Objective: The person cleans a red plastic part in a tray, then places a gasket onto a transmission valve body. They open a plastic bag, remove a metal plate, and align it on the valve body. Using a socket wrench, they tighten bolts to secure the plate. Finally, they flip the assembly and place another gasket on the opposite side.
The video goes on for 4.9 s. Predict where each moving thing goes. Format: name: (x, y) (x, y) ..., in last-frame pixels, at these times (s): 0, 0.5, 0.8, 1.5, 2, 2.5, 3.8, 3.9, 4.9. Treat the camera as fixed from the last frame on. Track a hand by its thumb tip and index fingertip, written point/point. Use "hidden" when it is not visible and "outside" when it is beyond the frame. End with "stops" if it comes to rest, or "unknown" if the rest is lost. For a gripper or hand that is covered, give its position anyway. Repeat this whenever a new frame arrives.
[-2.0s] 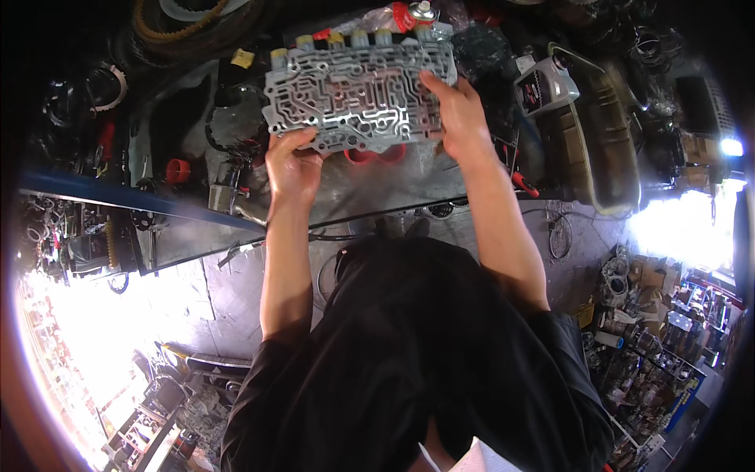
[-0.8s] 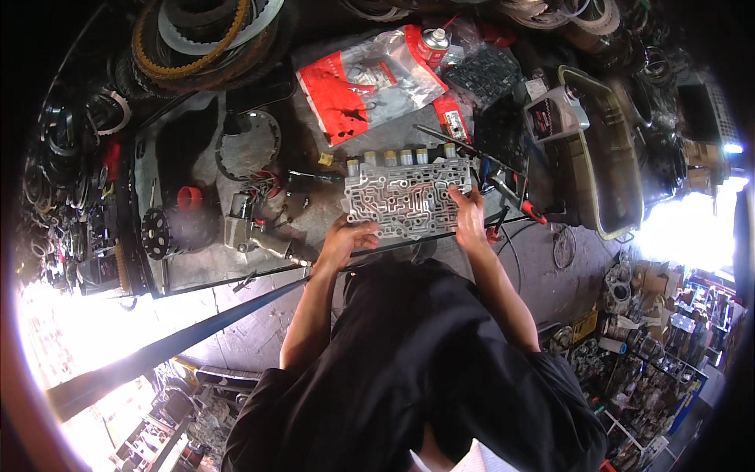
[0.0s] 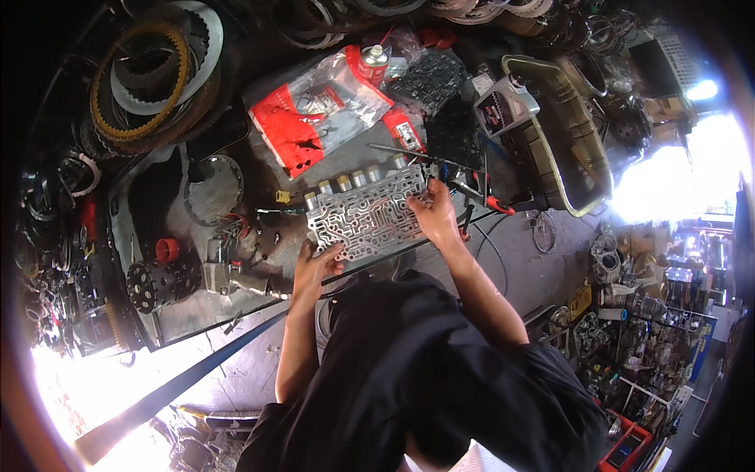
red plastic cap: (312, 183) (312, 183) (312, 183) (312, 183) (312, 183) (312, 183) (312, 183) (312, 183) (317, 145)
red plastic cap: (436, 38) (436, 38) (436, 38) (426, 40) (420, 39) (434, 31) (437, 41) stops
left hand: (337, 247)/(325, 240) (336, 246)/(316, 236) (334, 249)/(301, 238) (339, 280)/(303, 275) (362, 258)/(323, 245) (365, 252)/(327, 236) (321, 248)/(305, 236) (321, 246)/(305, 234) (331, 229)/(304, 221)
right hand: (412, 198)/(432, 181) (485, 149)/(502, 139) (484, 140)/(497, 129) (435, 45)/(441, 38) (413, 32)/(423, 31) (431, 34)/(436, 40) (400, 97)/(399, 96) (398, 101)/(396, 100) (328, 137)/(330, 124)

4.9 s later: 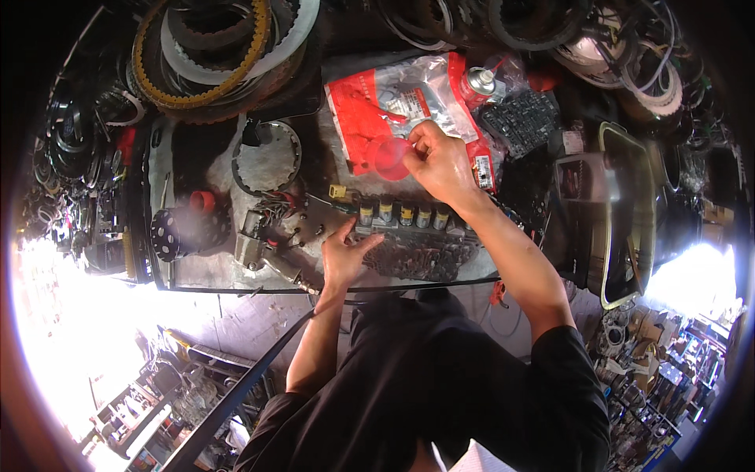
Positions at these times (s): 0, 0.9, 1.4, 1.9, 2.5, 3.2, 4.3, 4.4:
silver transmission valve body: (413, 250) (407, 236) (404, 233) (405, 231) (412, 235) (412, 241) stops
red plastic cap: (394, 159) (530, 174) (502, 225) (479, 237) (500, 235) (563, 261) (615, 188) (608, 189)
left hand: (379, 239)/(353, 220) (377, 228)/(359, 213) (370, 220)/(348, 205) (369, 218)/(344, 203) (376, 238)/(347, 210) (554, 273)/(545, 241) (544, 288)/(538, 263) (543, 290)/(537, 265)
right hand: (408, 153)/(414, 140) (541, 179)/(543, 179) (532, 217)/(539, 211) (472, 251)/(479, 220) (512, 234)/(511, 230) (577, 272)/(578, 262) (613, 194)/(617, 185) (619, 188)/(622, 180)

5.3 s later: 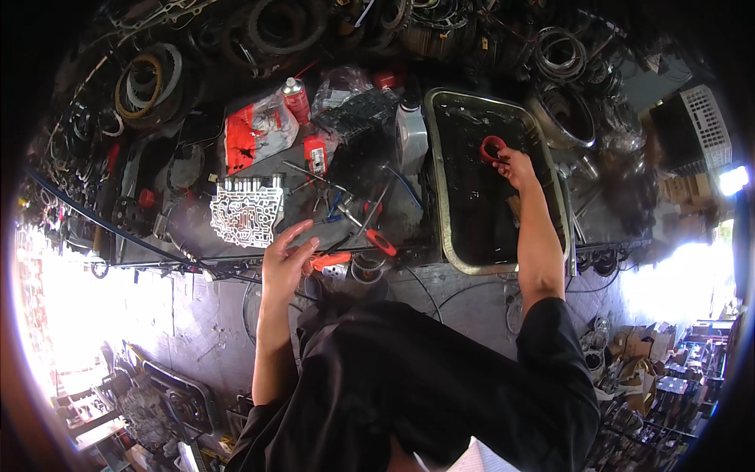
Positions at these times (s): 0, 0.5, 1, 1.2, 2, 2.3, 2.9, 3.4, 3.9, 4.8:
red plastic cap: (493, 149) (544, 109) (563, 143) (562, 155) (207, 308) (207, 311) (212, 318) (210, 319) stops
orange air blow gun: (330, 260) (330, 260) (330, 260) (330, 260) (344, 249) (347, 273) (234, 334) (236, 336) stops
left hand: (316, 240)/(309, 222) (303, 238)/(297, 222) (293, 241)/(289, 224) (295, 237)/(292, 219) (193, 300)/(202, 298) (196, 303)/(200, 295) (205, 308)/(204, 300) (206, 310)/(206, 305) (213, 315)/(206, 306) (204, 313)/(201, 306)
right hand: (499, 149)/(501, 152) (546, 123)/(555, 122) (561, 154)/(564, 158) (547, 166)/(556, 171) (342, 249)/(352, 228) (335, 267)/(343, 262) (239, 342)/(247, 334) (237, 342)/(239, 331) (236, 344)/(248, 339) (239, 346)/(254, 338)

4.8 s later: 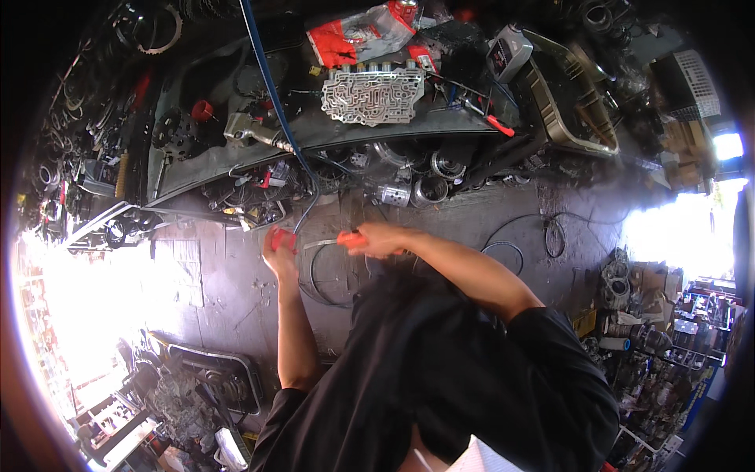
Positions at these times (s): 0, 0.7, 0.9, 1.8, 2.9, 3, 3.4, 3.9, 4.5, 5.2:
red plastic cap: (283, 241) (335, 201) (352, 181) (577, 80) (593, 66) (598, 63) (598, 48) (499, 43) (420, 72) (415, 66)
orange air blow gun: (352, 240) (489, 127) (469, 138) stops
left hand: (282, 233)/(277, 227) (306, 186)/(339, 183) (322, 162)/(360, 165) (375, 185)/(372, 185) (356, 266)/(344, 270) (358, 263)/(345, 265) (351, 187)/(340, 188) (330, 117)/(324, 112) (338, 174)/(333, 169) (338, 285)/(340, 283)
right hand: (349, 252)/(363, 243) (476, 127)/(487, 126) (465, 159)/(483, 147) (587, 92)/(585, 88) (599, 65)/(600, 71) (606, 64)/(602, 67) (607, 49)/(606, 54) (513, 36)/(509, 43) (429, 68)/(429, 68) (417, 65)/(424, 60)

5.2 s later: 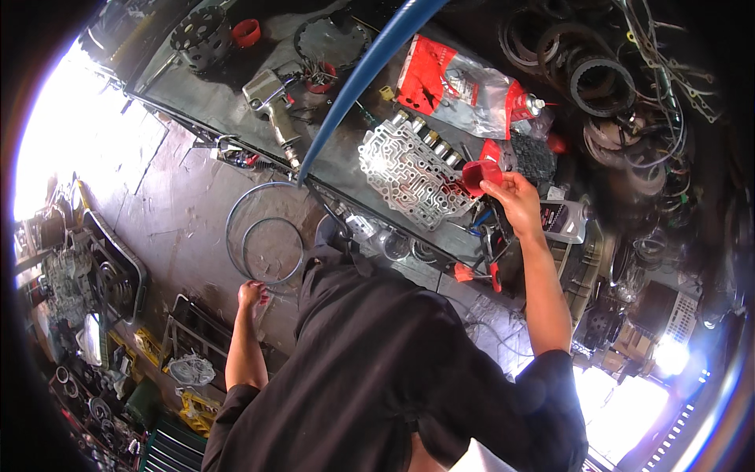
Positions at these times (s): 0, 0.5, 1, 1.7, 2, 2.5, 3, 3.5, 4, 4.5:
red plastic cap: (481, 178) (459, 146) (454, 149) (416, 122) (408, 122) (410, 153) (469, 188) (472, 197) (514, 199) (508, 214)
left hand: (260, 284)/(263, 283) (265, 280)/(266, 280) (267, 294)/(269, 292) (268, 296)/(269, 296) (268, 293)/(269, 292) (266, 286)/(267, 285) (259, 270)/(260, 270) (253, 261)/(255, 261) (254, 248)/(256, 244) (262, 275)/(262, 276)
right hand: (484, 182)/(493, 178) (461, 154)/(476, 152) (455, 155)/(472, 149) (411, 134)/(435, 114) (403, 141)/(423, 117) (410, 175)/(429, 148) (456, 211)/(490, 192) (459, 218)/(488, 205) (518, 206)/(520, 209) (529, 167)/(531, 170)

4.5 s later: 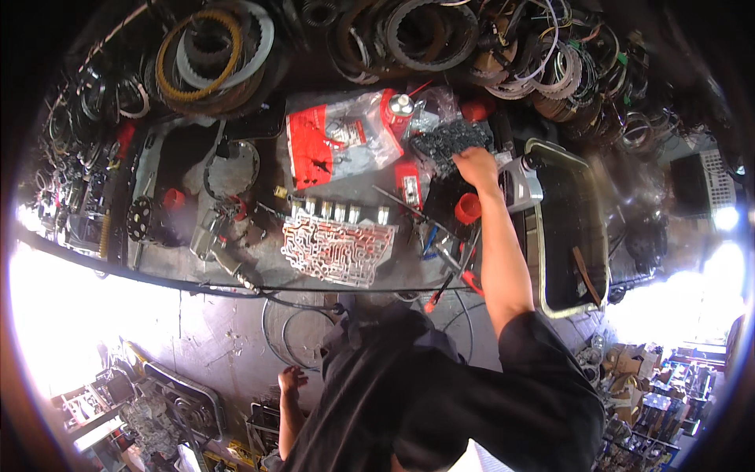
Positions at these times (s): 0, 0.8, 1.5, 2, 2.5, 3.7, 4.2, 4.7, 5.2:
pink plastic bag with white label: hidden hidden (484, 117) (493, 121) (503, 133) (465, 250) (478, 254) (496, 259) (488, 199)
clear crumpled plastic bag: (435, 111) (435, 111) (450, 122) (463, 146) (463, 146) (463, 146) (463, 146) (463, 146) hidden
left hand: (295, 366)/(298, 366) (310, 402)/(311, 401) (303, 372)/(304, 371) (303, 349)/(302, 344) (315, 311)/(314, 299) (418, 250)/(414, 231) (411, 252)/(408, 239) (443, 247)/(423, 189) (447, 203)/(437, 181)
right hand: (457, 155)/(463, 156) (445, 102)/(446, 106) (514, 112)/(511, 103) (525, 123)/(523, 119) (541, 143)/(537, 131) (522, 269)/(536, 251) (540, 271)/(536, 265) (552, 261)/(550, 242) (549, 201)/(579, 166)

